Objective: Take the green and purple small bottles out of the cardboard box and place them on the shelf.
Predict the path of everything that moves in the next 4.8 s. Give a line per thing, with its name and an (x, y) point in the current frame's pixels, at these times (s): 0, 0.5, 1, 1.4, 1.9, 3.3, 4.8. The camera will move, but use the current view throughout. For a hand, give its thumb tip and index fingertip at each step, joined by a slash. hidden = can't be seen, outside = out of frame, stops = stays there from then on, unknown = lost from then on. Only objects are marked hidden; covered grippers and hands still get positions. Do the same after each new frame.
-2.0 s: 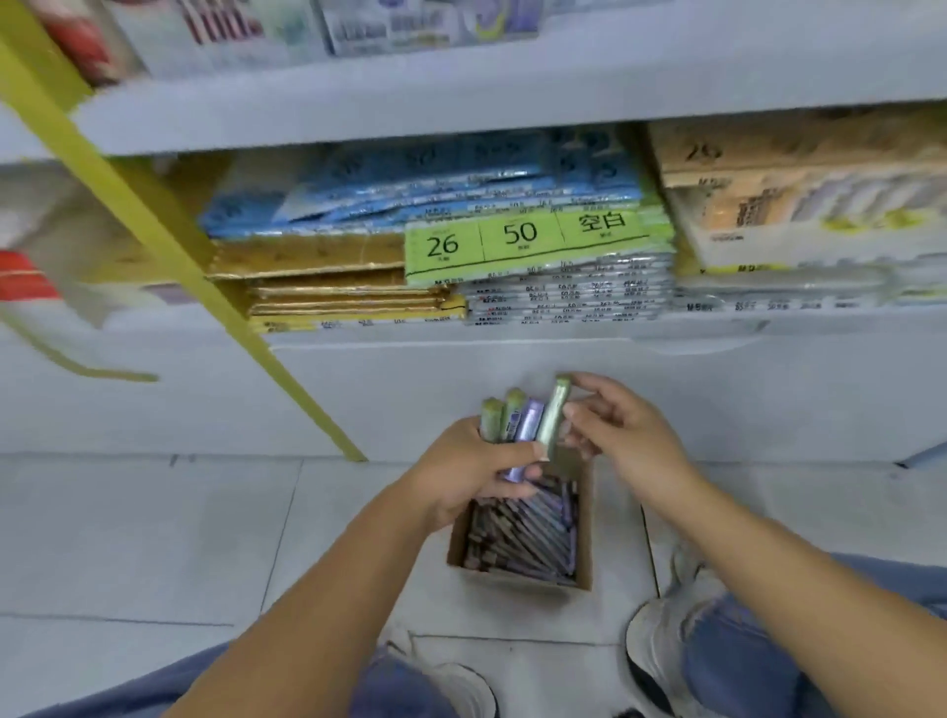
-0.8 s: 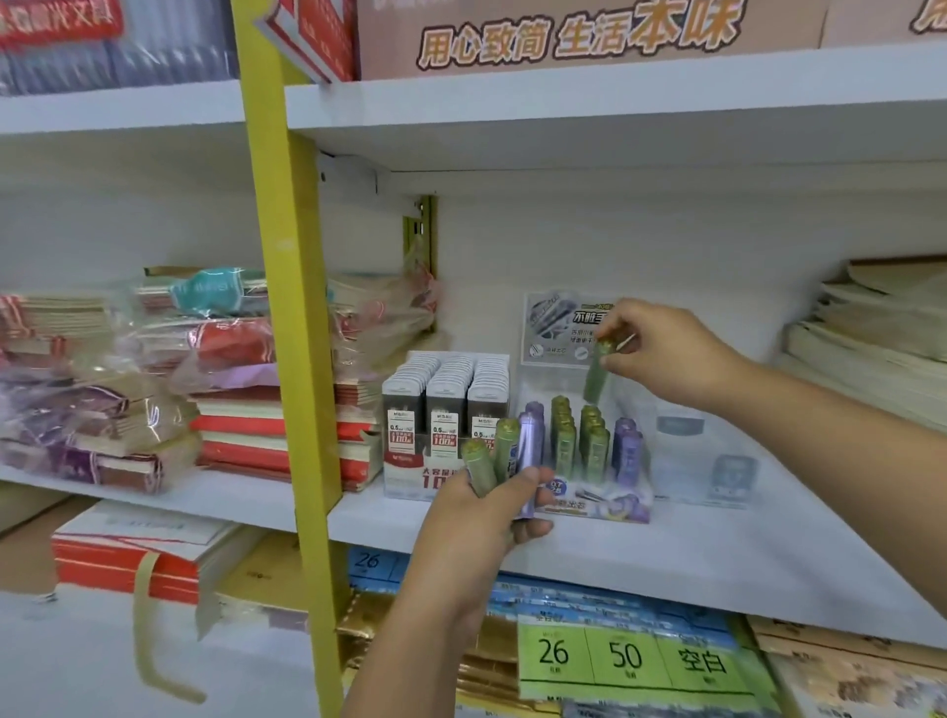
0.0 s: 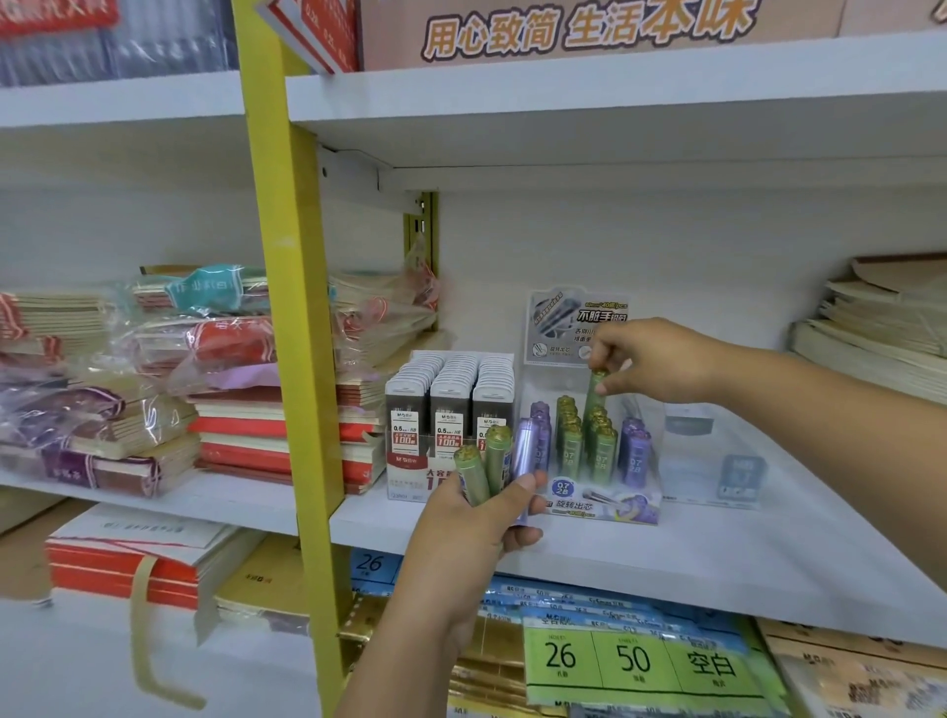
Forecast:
small purple bottle: (524, 456) (523, 459) (548, 454) (544, 452) (542, 391) (541, 420) hidden
small green bottle: (497, 456) (494, 458) (488, 447) (479, 449) (482, 444) (492, 458) (565, 363)
small green bottle: (472, 475) (467, 477) (470, 468) (465, 471) (459, 469) (454, 483) (488, 476)
left hand: (528, 474)/(528, 464) (529, 479)/(526, 465) (538, 467)/(538, 453) (521, 466)/(529, 461) (493, 453)/(496, 474) (501, 464)/(508, 479) (518, 480)/(519, 470)
right hand: (593, 393)/(596, 372) (591, 392)/(583, 397) (548, 422)/(537, 393) (555, 421)/(552, 402) (541, 375)/(540, 364) (537, 393)/(531, 395) (562, 344)/(565, 324)

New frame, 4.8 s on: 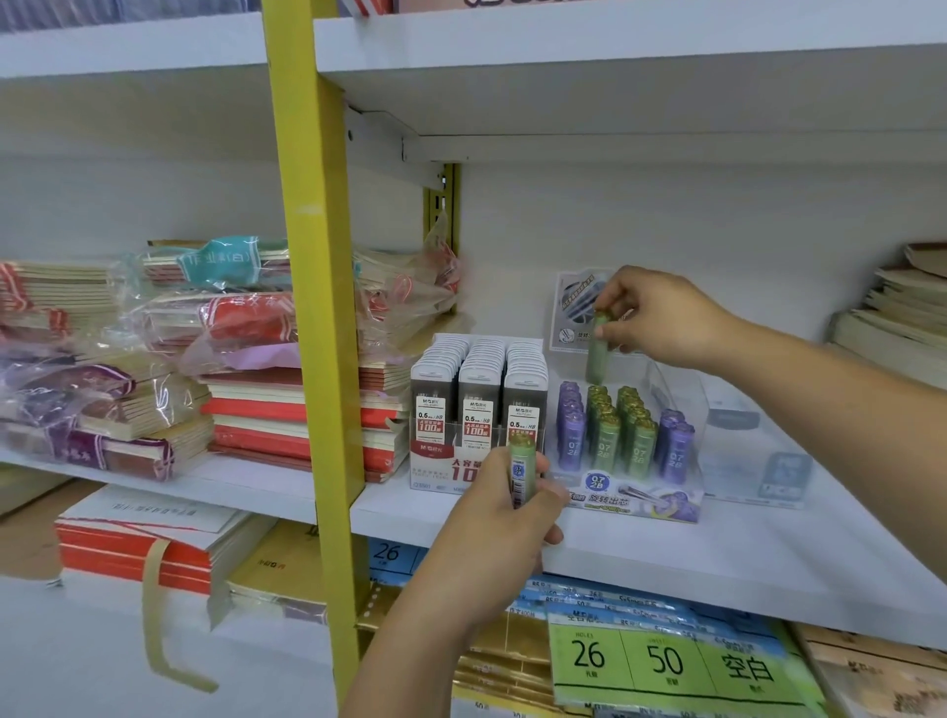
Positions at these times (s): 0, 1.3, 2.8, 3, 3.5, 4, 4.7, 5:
small green bottle: (521, 468) (616, 425) hidden hidden hidden hidden hidden hidden
left hand: (553, 473)/(554, 462) (601, 457)/(600, 433) (598, 565)/(613, 526) outside outside outside outside outside
right hand: (595, 330)/(599, 308) (633, 396)/(609, 371) (733, 406)/(686, 392) (808, 696)/(768, 681) outside outside outside outside

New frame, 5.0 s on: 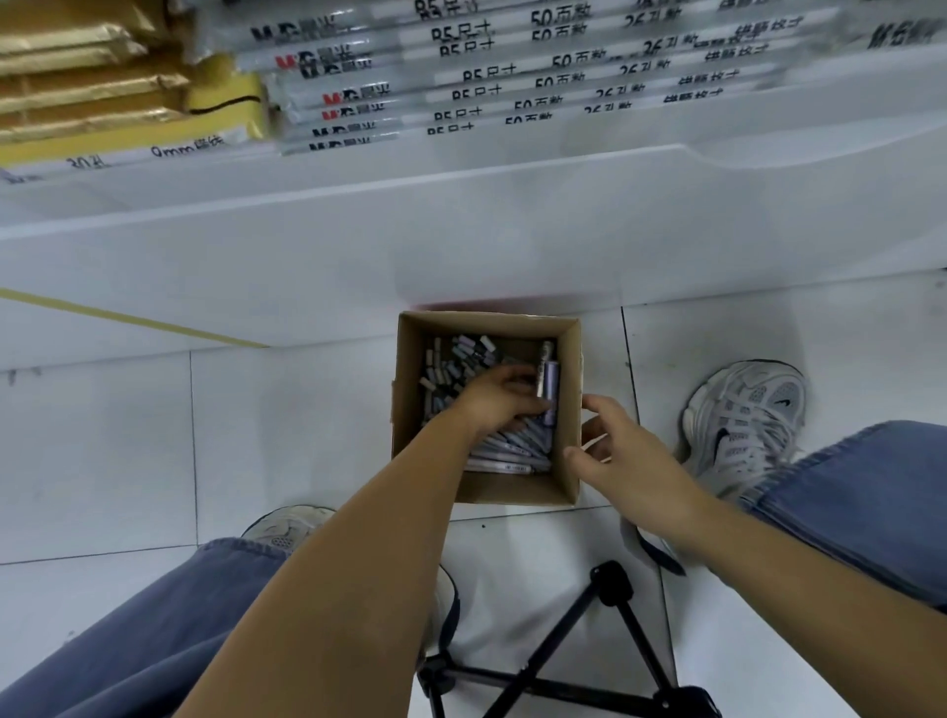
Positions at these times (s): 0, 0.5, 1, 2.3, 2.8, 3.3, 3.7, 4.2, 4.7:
small green bottle: (543, 370) (553, 372) (539, 413) (506, 388) hidden hidden hidden hidden hidden
small purple bottle: (550, 388) (539, 384) (503, 400) (436, 390) hidden hidden hidden hidden hidden
left hand: (546, 405)/(538, 372) (550, 400)/(555, 387) (519, 406)/(524, 399) (510, 396)/(512, 382) unknown
right hand: (561, 445)/(566, 397) (563, 446)/(569, 396) (558, 443)/(567, 404) (495, 408)/(500, 323) unknown

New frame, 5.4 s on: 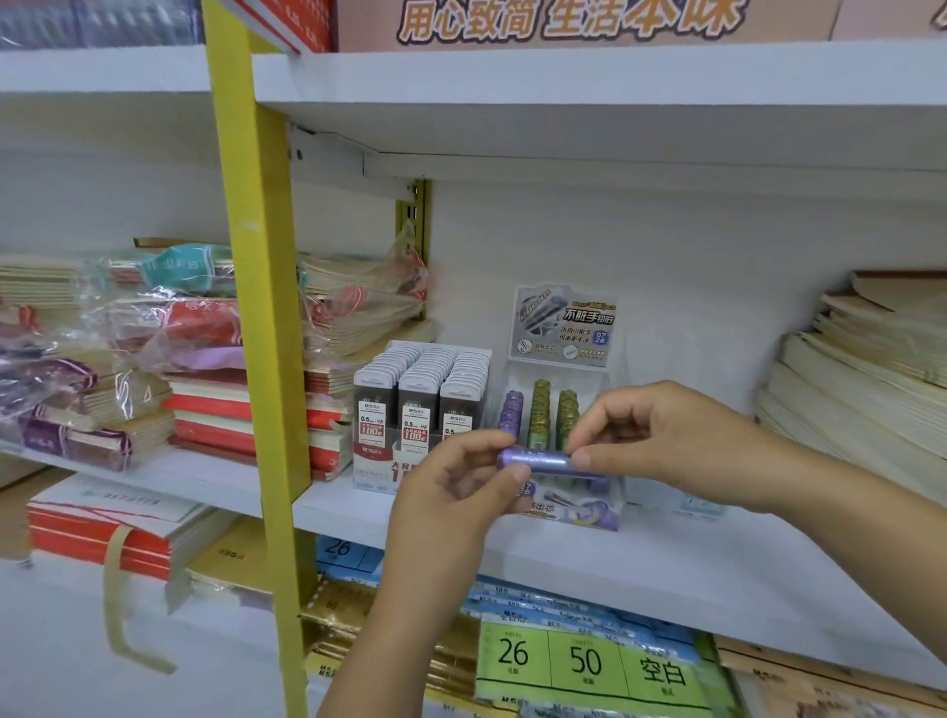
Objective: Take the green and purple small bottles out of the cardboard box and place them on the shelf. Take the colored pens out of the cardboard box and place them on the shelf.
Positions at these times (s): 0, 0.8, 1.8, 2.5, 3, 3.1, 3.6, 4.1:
small purple bottle: (545, 462) (600, 397) (603, 431) hidden hidden hidden hidden hidden
left hand: (522, 474)/(515, 444) (558, 502)/(561, 464) (531, 542)/(539, 512) outside outside outside outside outside
right hand: (568, 464)/(566, 457) (587, 399)/(585, 372) (655, 374)/(636, 372) outside outside outside outside outside

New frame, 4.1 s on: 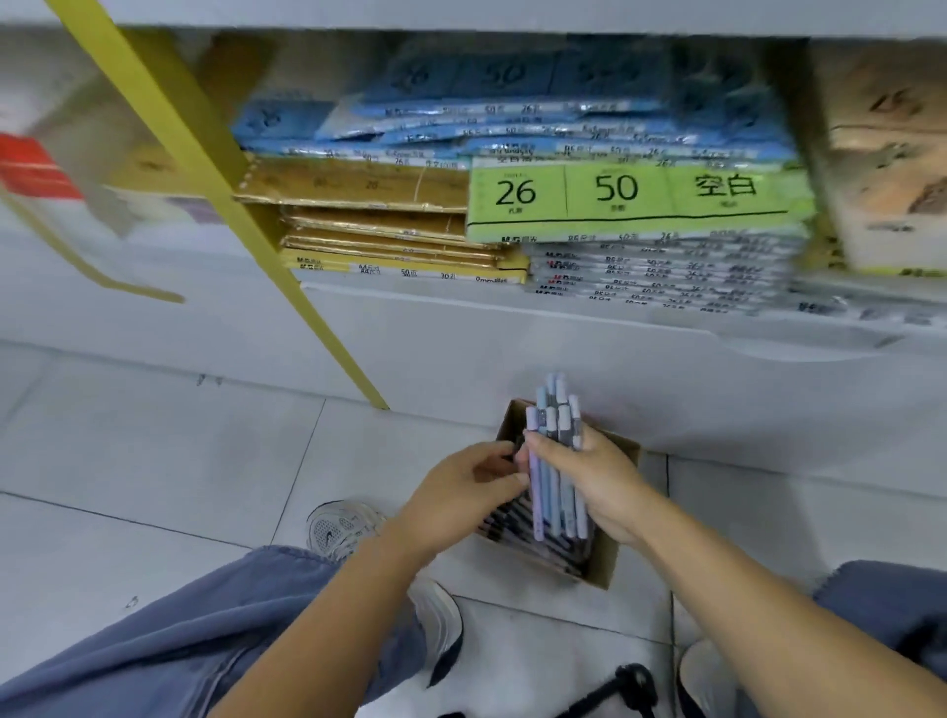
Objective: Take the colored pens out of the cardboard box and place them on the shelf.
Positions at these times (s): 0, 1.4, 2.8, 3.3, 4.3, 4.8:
bunch of pastel pens: (556, 459) outside outside outside hidden outside
left hand: (525, 473)/(523, 449) outside outside outside unknown

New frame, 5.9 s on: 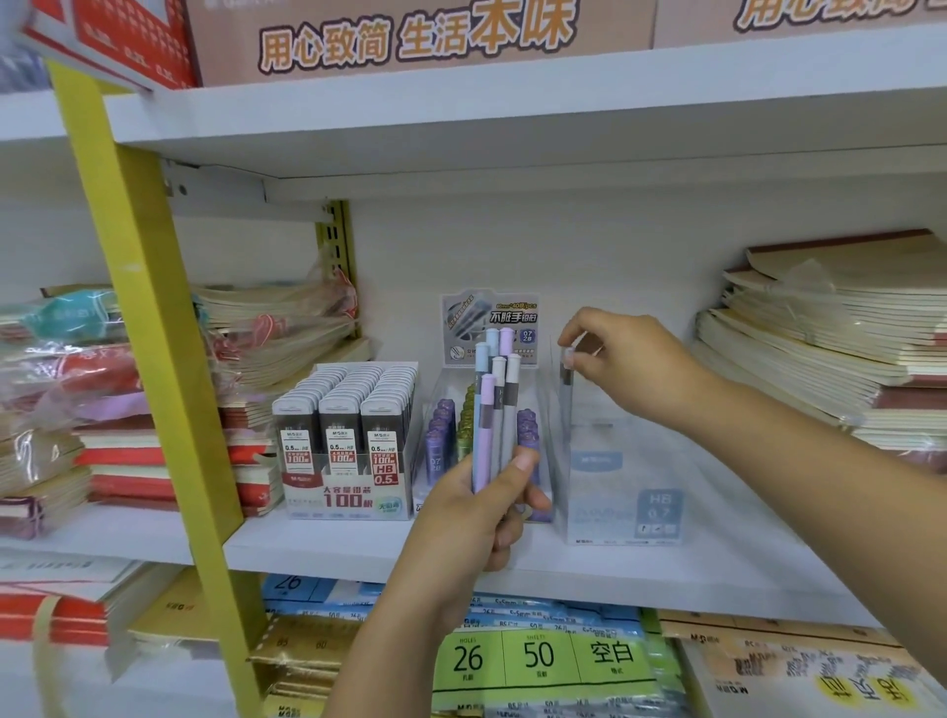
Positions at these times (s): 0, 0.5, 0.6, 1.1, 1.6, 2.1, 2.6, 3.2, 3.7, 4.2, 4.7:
bunch of pastel pens: (494, 419) (507, 391) (497, 395) (495, 409) (500, 408) (512, 413) (506, 416) (510, 418) (511, 415) (500, 413) (496, 422)
gray pen with white cap: (509, 413) (589, 357) (632, 315) (585, 379) (572, 395) stops
purple pen: (503, 379) (547, 359) (528, 365) (524, 383) (527, 383) (603, 370) (615, 370) (595, 384) (584, 388) stops
gray pen with white cap: hidden hidden hidden hidden (498, 394) (510, 399) (523, 405) (527, 410) (530, 408) (602, 350) (589, 387)
left hand: (530, 457)/(535, 473) (539, 421)/(546, 444) (521, 427)/(533, 448) (521, 445)/(533, 462) (525, 446)/(532, 465) (552, 455)/(551, 468) (533, 448)/(547, 461) (533, 447)/(547, 464) (534, 448)/(548, 465) (523, 439)/(554, 451) (514, 452)/(545, 463)
right hand: (567, 354)/(561, 343) (593, 311)/(594, 303) (642, 275)/(650, 267) (580, 353)/(569, 340) (577, 367)/(560, 345) (614, 311)/(614, 290) (613, 346)/(622, 333) (598, 345)/(600, 337) (605, 331)/(590, 311) (632, 295)/(654, 264) (585, 354)/(602, 331)

